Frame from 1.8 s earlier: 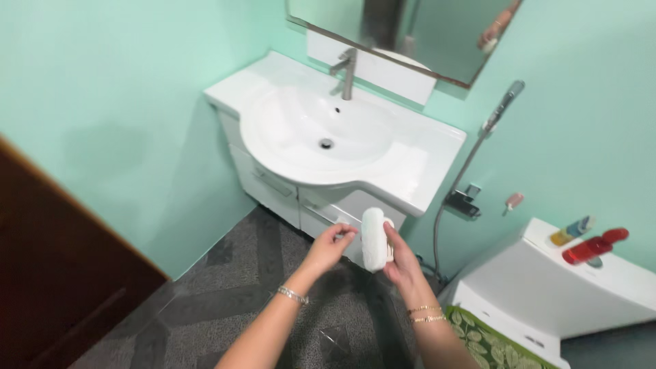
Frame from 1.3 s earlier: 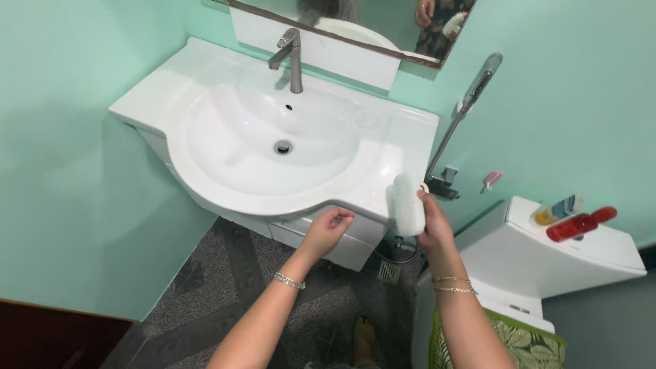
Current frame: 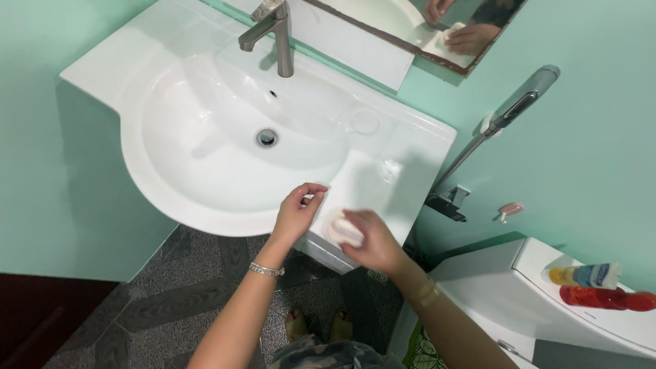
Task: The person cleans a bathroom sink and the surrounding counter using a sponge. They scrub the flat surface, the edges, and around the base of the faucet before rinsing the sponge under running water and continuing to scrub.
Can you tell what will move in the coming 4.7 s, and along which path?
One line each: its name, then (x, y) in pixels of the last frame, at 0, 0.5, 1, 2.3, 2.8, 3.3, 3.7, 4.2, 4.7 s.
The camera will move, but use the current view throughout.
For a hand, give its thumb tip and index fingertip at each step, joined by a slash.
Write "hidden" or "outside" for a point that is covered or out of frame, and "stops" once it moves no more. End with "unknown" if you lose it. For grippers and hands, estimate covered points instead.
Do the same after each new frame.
white scrub sponge with handle: (344, 229) (336, 216) (356, 196) (384, 162) (392, 172) (359, 182) (313, 192) (339, 186) (362, 188)
left hand: (322, 194)/(326, 191) (328, 193)/(324, 170) (343, 218)/(339, 202) (373, 229)/(379, 208) (349, 228)/(345, 214) (313, 214)/(308, 201) (293, 220)/(292, 200) (283, 229)/(288, 198) (297, 218)/(292, 197)
right hand: (344, 244)/(345, 215) (334, 234)/(338, 202) (353, 212)/(360, 187) (388, 173)/(388, 147) (394, 182)/(387, 156) (361, 195)/(349, 167) (319, 204)/(306, 185) (347, 201)/(326, 183) (364, 210)/(359, 189)

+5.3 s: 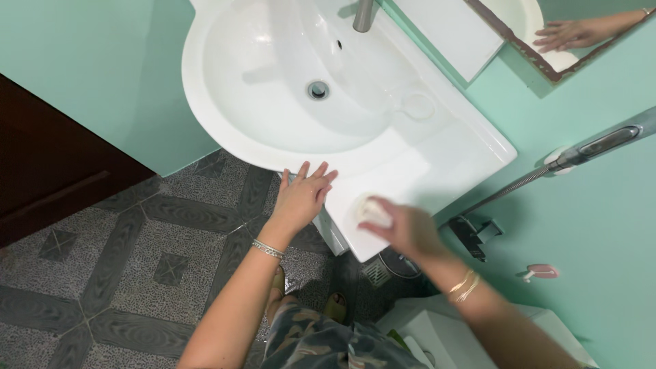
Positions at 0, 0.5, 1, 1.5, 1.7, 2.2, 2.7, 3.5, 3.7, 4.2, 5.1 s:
white scrub sponge with handle: (372, 212) (388, 176) (374, 202) (385, 209) (357, 203) (381, 234) (345, 194) (391, 204) (437, 164) (435, 147) (431, 104)
left hand: (328, 189)/(336, 174) (331, 188)/(337, 174) (331, 190)/(337, 177) (331, 191)/(337, 178) (332, 191)/(338, 177) (329, 191)/(335, 179) (318, 190)/(334, 174) (346, 206)/(334, 174) (370, 222)/(364, 188) (411, 235)/(416, 198) (410, 221)/(403, 170)
right hand: (361, 225)/(369, 195) (370, 189)/(386, 173) (369, 207)/(385, 194) (366, 228)/(372, 202) (350, 210)/(363, 188) (370, 252)/(370, 221) (335, 203)/(349, 184) (386, 210)/(400, 188) (423, 167)/(437, 160) (425, 153)/(441, 143) (418, 107)/(433, 103)

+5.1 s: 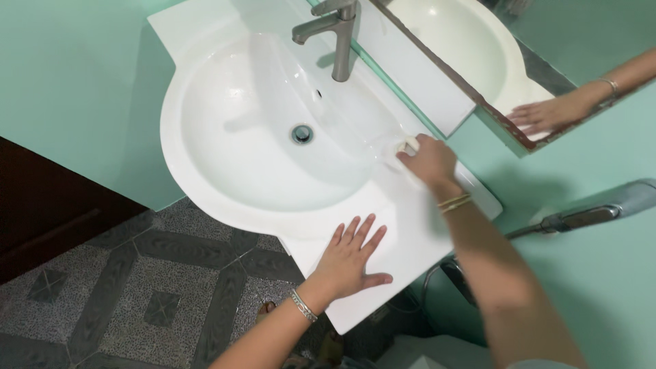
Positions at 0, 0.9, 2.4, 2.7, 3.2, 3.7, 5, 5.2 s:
white scrub sponge with handle: (410, 151) (384, 157) (370, 108) (377, 101) (369, 99) (433, 199) (366, 204) (373, 207)
left hand: (391, 283)/(382, 226) (344, 269)/(356, 221) (262, 238)/(281, 217) (271, 241)/(293, 220) (291, 245)/(294, 230) (367, 261)/(373, 200) (303, 235)/(307, 212) (280, 225)/(278, 208)
right hand: (397, 154)/(413, 149) (372, 161)/(385, 152) (357, 111)/(375, 107) (370, 106)/(381, 93) (365, 100)/(374, 95) (424, 199)/(439, 198) (360, 210)/(372, 197) (366, 215)/(370, 200)

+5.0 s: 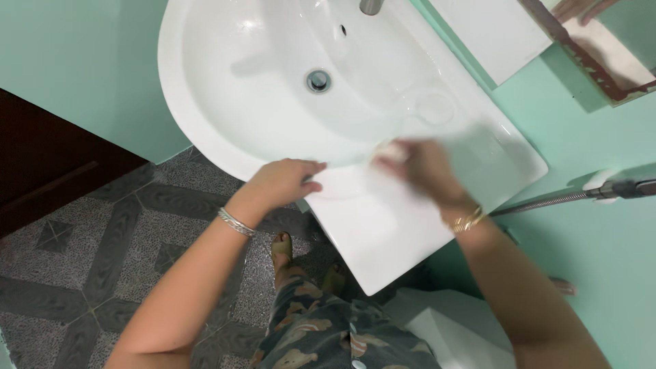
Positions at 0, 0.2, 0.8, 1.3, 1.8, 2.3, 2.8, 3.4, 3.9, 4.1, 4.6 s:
white scrub sponge with handle: (388, 157) (398, 159) (315, 169) (227, 162) (178, 111) (188, 110) (183, 89) (161, 41) outside (177, 19) outside
left hand: (320, 189)/(324, 164) (296, 178)/(292, 159) (269, 161)/(266, 137) (197, 140)/(177, 111) (177, 127)/(182, 114) (168, 112)/(179, 102) (194, 118)/(186, 95) (212, 118)/(194, 77) (212, 101)/(207, 66) (188, 98)/(202, 70) (158, 82)/(179, 42)
right hand: (382, 163)/(394, 149) (390, 168)/(393, 152) (313, 178)/(317, 160) (216, 170)/(224, 156) (169, 116)/(179, 102) (179, 115)/(193, 99) (173, 90)/(186, 78) (151, 40)/(162, 31) outside (169, 13)/(187, 2) outside

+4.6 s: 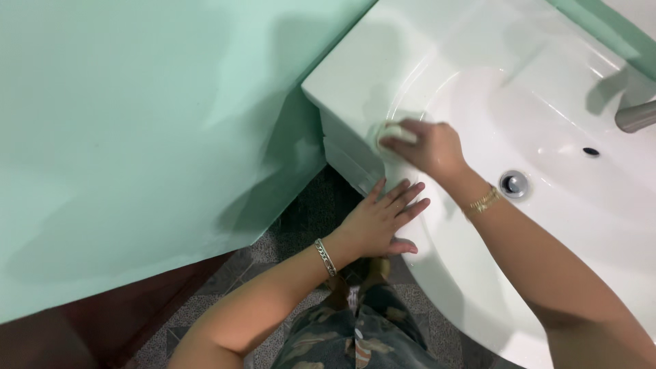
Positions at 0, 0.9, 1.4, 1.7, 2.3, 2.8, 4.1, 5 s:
white scrub sponge with handle: (395, 136) (350, 52) (349, 75) (436, 21) (356, 96) (358, 120) (360, 123) (376, 129)
left hand: (413, 253)/(425, 199) (404, 177)/(408, 127) (392, 170)/(403, 124) (387, 167)/(397, 119) (352, 146)/(364, 142) (331, 123)/(345, 88) (373, 164)/(356, 99) (388, 173)/(378, 108)
right hand: (385, 143)/(399, 129) (343, 61)/(355, 45) (344, 85)/(352, 72) (418, 28)/(432, 19) (351, 96)/(363, 84) (352, 133)/(354, 98) (352, 140)/(349, 110) (364, 143)/(364, 114)

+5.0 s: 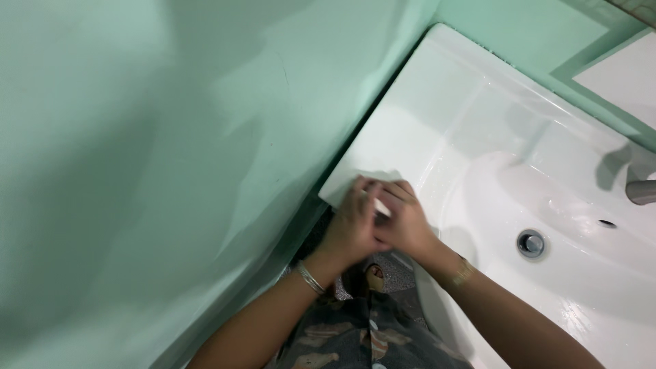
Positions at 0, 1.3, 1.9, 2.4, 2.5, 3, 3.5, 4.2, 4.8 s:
white scrub sponge with handle: (378, 203) (362, 172) (364, 164) (365, 152) (378, 165) (389, 153) (389, 132) (393, 138) (411, 139)
left hand: (396, 242)/(376, 182) (384, 208)/(359, 153) (388, 201)/(363, 145) (385, 187)/(361, 133) (399, 196)/(376, 139) (408, 186)/(384, 133) (406, 156)/(389, 113) (394, 160)/(394, 118) (409, 168)/(406, 117)
right hand: (369, 219)/(365, 192) (361, 184)/(353, 162) (360, 172)/(352, 153) (363, 166)/(356, 143) (373, 175)/(367, 149) (382, 165)/(376, 142) (381, 143)/(377, 120) (387, 152)/(382, 124) (398, 153)/(395, 124)

